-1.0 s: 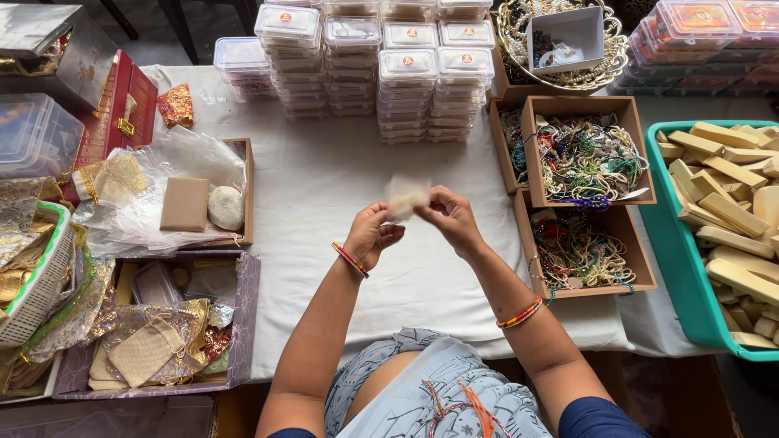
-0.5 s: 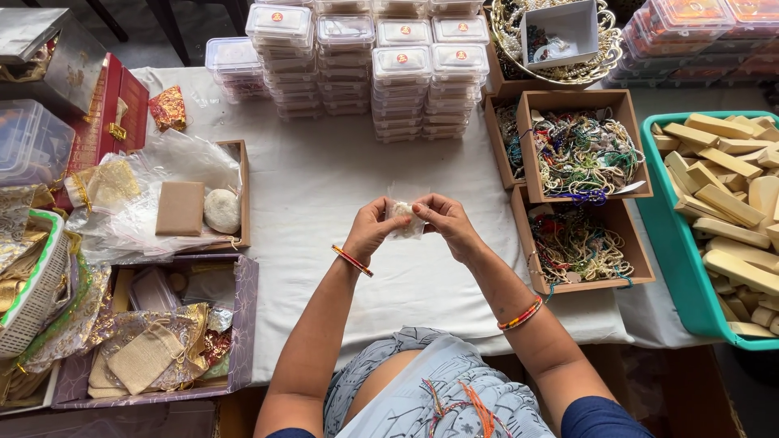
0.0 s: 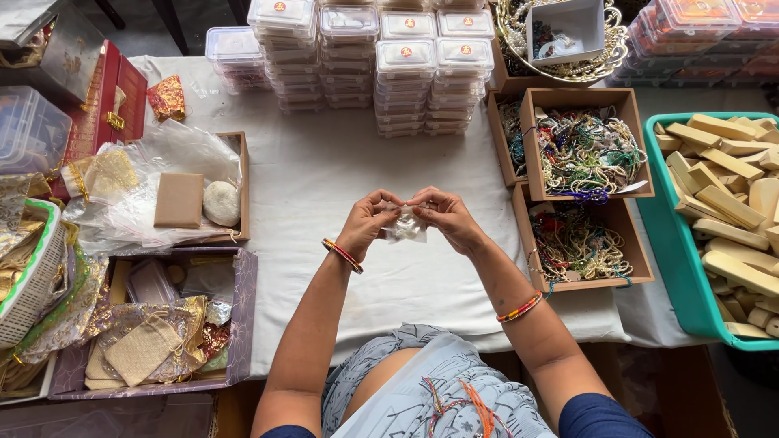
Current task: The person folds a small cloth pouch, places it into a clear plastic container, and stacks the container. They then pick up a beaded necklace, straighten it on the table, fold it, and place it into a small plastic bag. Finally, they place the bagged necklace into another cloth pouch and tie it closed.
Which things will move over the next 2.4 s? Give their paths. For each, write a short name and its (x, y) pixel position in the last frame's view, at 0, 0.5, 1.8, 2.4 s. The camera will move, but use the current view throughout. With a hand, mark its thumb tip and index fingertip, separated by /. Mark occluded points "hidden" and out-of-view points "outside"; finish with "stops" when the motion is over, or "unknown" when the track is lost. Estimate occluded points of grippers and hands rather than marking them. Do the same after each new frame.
small clear plastic bag with white beaded necklace: (405, 223) (407, 216) (413, 223) (393, 233)
beige cloth drawstring pouch: (142, 350) (142, 350) (124, 351) (337, 218)
left hand: (399, 208)/(400, 204) (395, 207)/(404, 203) (164, 339)/(148, 337) (328, 222)/(331, 219)
right hand: (417, 211)/(411, 207) (421, 208)/(416, 209) (423, 213)/(423, 216) (400, 227)/(398, 213)

